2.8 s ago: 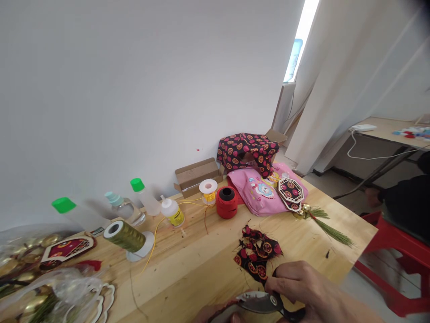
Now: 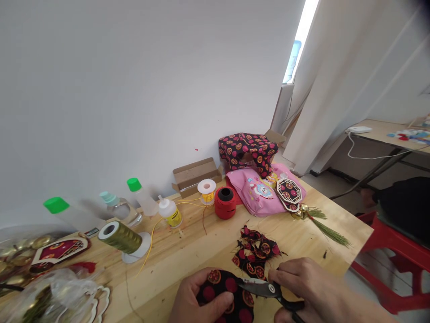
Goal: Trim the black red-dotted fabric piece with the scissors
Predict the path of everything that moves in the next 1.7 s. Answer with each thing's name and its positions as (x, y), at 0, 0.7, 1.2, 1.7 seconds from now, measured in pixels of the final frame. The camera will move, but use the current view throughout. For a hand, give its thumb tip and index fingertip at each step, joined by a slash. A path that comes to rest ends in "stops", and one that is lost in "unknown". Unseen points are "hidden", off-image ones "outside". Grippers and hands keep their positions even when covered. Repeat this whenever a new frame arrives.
black-handled scissors: (273, 291) (274, 278) (281, 275) (282, 281)
black red-dotted fabric piece on wooden backing: (226, 297) (226, 291) (226, 289) (224, 281)
left hand: (234, 292)/(231, 284) (235, 286)/(231, 275) (232, 281)/(227, 268) (223, 307)/(228, 297)
right hand: (277, 319)/(275, 296) (279, 318)/(275, 284) outside/(273, 267) (282, 313)/(275, 266)

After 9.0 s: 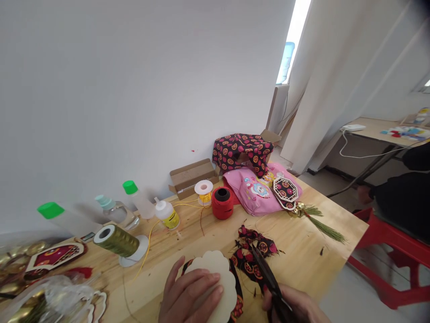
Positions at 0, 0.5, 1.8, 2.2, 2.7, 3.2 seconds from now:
black-handled scissors: hidden (273, 279) hidden hidden hidden (259, 297)
black red-dotted fabric piece on wooden backing: (214, 287) (212, 289) (204, 287) (200, 288) (204, 288) (205, 288)
left hand: (214, 307)/(223, 291) (218, 271)/(215, 266) (210, 267)/(207, 263) (207, 267)/(203, 264) (210, 268)/(207, 265) (212, 267)/(210, 265)

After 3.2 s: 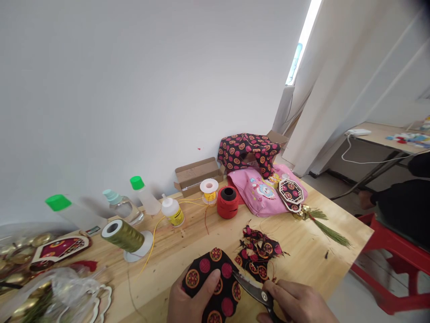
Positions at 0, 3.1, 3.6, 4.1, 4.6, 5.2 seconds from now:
black-handled scissors: (265, 297) hidden hidden hidden (275, 287) (280, 294)
black red-dotted fabric piece on wooden backing: (212, 286) (215, 287) (220, 285) (221, 295) (217, 306) (222, 315)
left hand: (220, 265)/(216, 263) (223, 269)/(218, 265) (224, 269)/(219, 265) (228, 281)/(227, 267) (228, 292)/(236, 293) (231, 293)/(241, 298)

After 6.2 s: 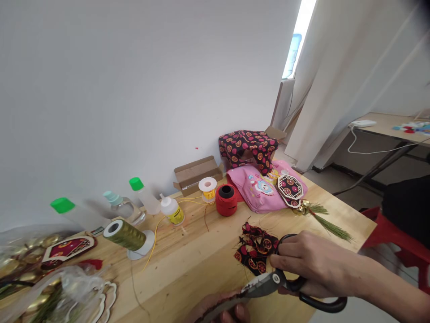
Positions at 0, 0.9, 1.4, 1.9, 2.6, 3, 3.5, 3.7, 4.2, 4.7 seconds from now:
black-handled scissors: (279, 280) (279, 281) (275, 286) (272, 290) (273, 289) (277, 283) (263, 270) (264, 260) (243, 267) (258, 251)
black red-dotted fabric piece on wooden backing: (222, 304) (222, 273) (222, 280) (223, 280) (222, 280) (227, 277) (232, 283) (223, 286) (215, 289) (213, 292)
left hand: (236, 288)/(245, 294) (228, 255)/(218, 248) (229, 262)/(218, 253) (232, 262)/(220, 254) (232, 263)/(220, 253) (233, 259)/(223, 249) (236, 268)/(230, 255) (225, 266)/(219, 254) (215, 266)/(211, 254) (217, 269)/(212, 253)
right hand: (278, 286)/(271, 271) (294, 309)/(271, 283) unknown

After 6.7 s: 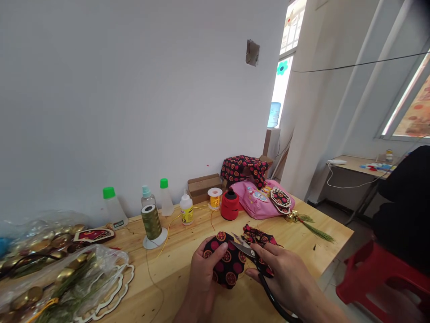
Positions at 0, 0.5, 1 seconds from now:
right hand: (251, 270)/(248, 248) (249, 267)/(248, 251) (249, 266)/(253, 262)

